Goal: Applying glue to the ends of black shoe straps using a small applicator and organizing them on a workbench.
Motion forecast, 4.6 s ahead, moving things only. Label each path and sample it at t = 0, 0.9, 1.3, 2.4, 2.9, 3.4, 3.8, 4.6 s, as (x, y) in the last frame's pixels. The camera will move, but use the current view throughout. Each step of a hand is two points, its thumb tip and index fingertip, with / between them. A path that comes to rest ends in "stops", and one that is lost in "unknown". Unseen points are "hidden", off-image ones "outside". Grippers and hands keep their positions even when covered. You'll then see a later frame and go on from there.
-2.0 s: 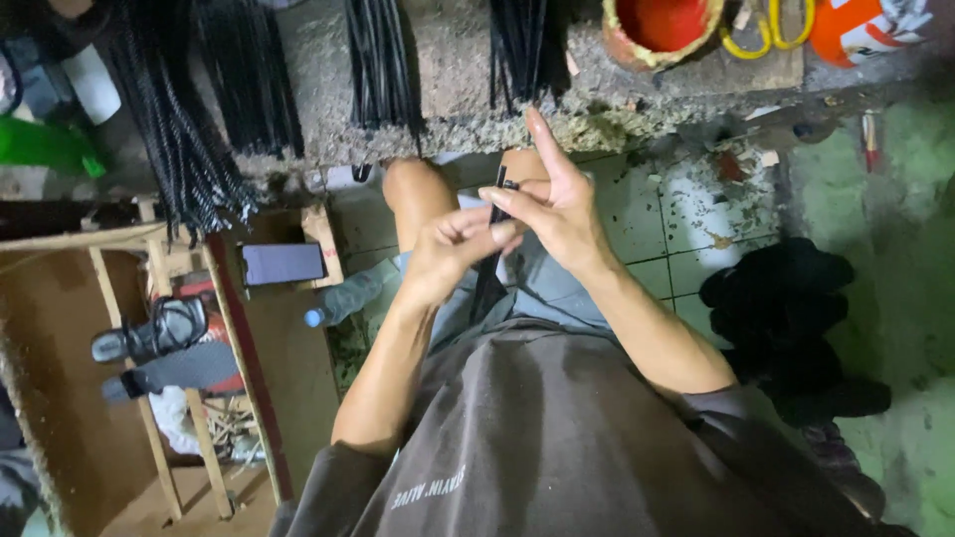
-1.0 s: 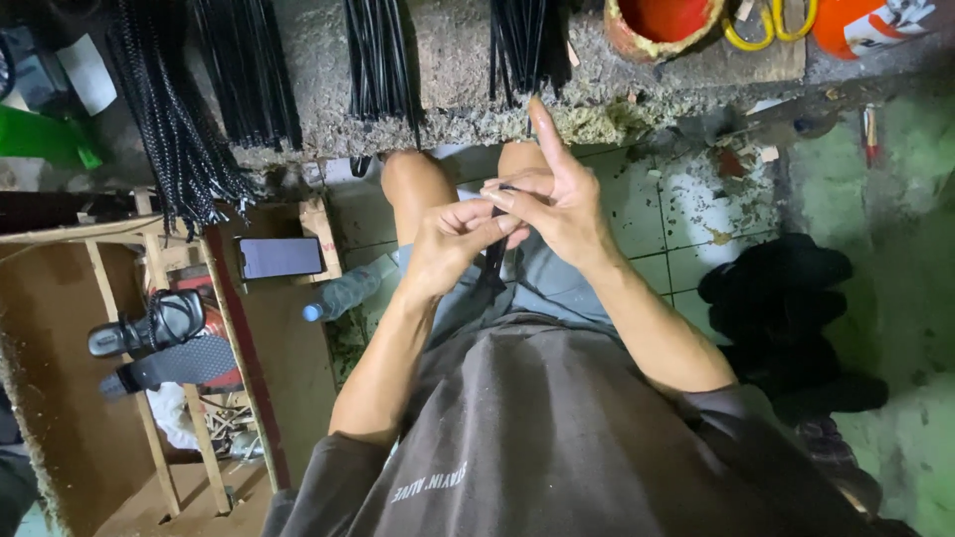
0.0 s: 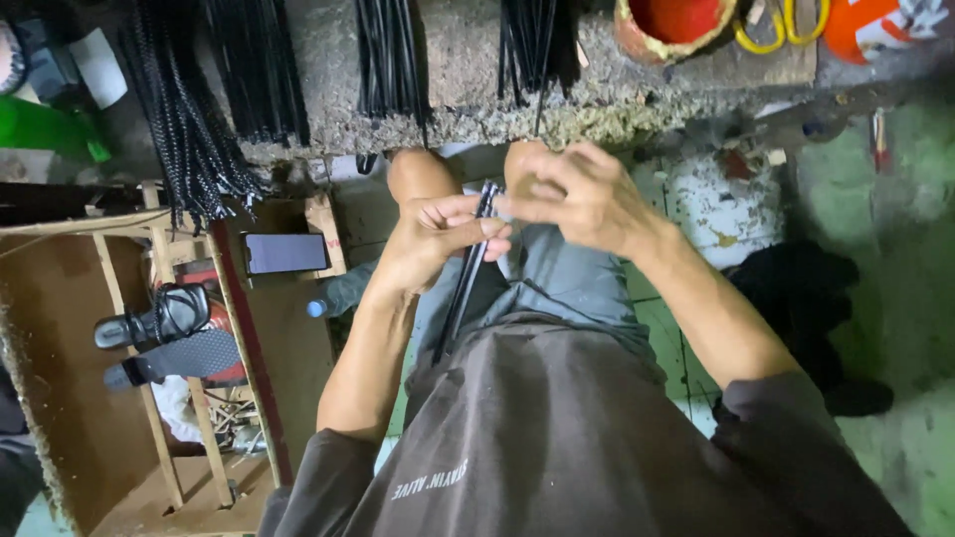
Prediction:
bunch of thin black straps: (466, 272) (438, 225) hidden hidden hidden hidden hidden hidden
left hand: (499, 228)/(503, 205) (443, 239)/(442, 236) unknown
right hand: (536, 189)/(505, 202) (462, 257)/(472, 164) (506, 242)/(509, 193) (503, 170)/(488, 108) (527, 14)/outside (494, 41)/outside (504, 133)/(526, 66) (480, 109)/(514, 42)

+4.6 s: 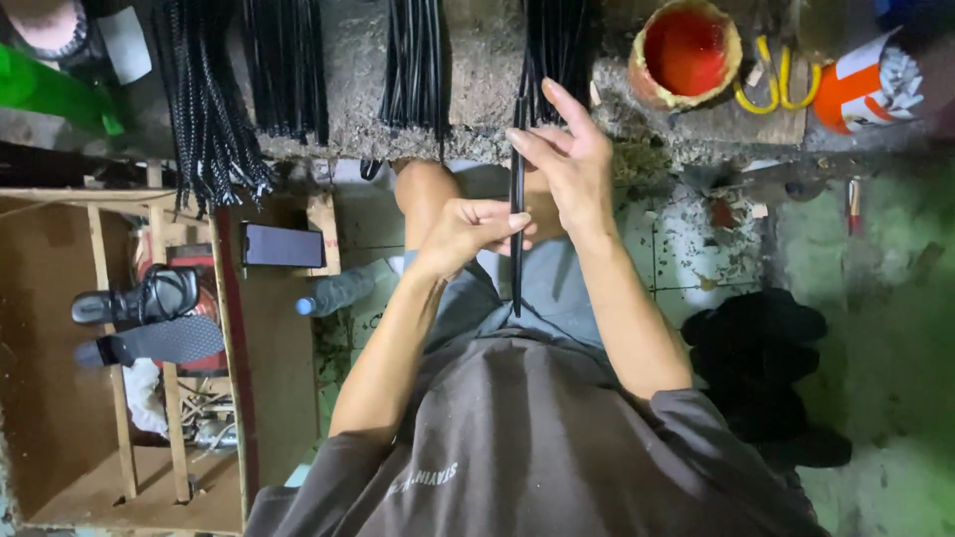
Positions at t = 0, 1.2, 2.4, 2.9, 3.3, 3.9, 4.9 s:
bunch of thin black straps: (516, 209) (539, 219) (501, 237) (512, 252) (505, 234) (521, 216) (518, 250)
left hand: (526, 218)/(530, 207) (472, 141)/(481, 139) (487, 225)/(488, 208) (249, 87)/(248, 87) (370, 142)/(377, 148) (499, 258)/(496, 251) (534, 232)/(536, 218)
right hand: (515, 131)/(552, 76) (550, 168)/(601, 126) (497, 189)/(535, 126) (514, 211)/(540, 165) (512, 191)/(540, 148) (521, 178)/(558, 128) (521, 204)/(562, 142)

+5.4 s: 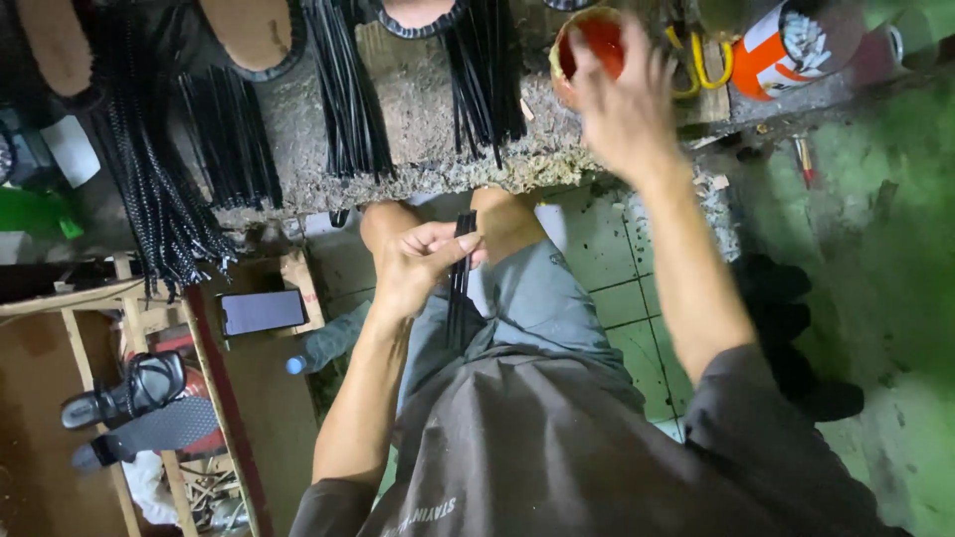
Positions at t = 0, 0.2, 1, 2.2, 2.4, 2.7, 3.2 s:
bunch of thin black straps: (460, 280) (454, 280) (456, 300) (426, 237) (458, 256) (479, 294) (467, 239)
left hand: (476, 237)/(484, 251) (469, 233)/(473, 254) (481, 257)/(484, 239) (398, 193)/(388, 178) (421, 233)/(374, 206) (477, 310)/(462, 304) (481, 264)/(483, 263)
right hand: (566, 77)/(576, 26) (608, 45)/(602, 50) (506, 205)/(477, 211) (457, 293)/(473, 218) (476, 277)/(475, 193) (495, 304)/(439, 243) (446, 248)/(484, 174)

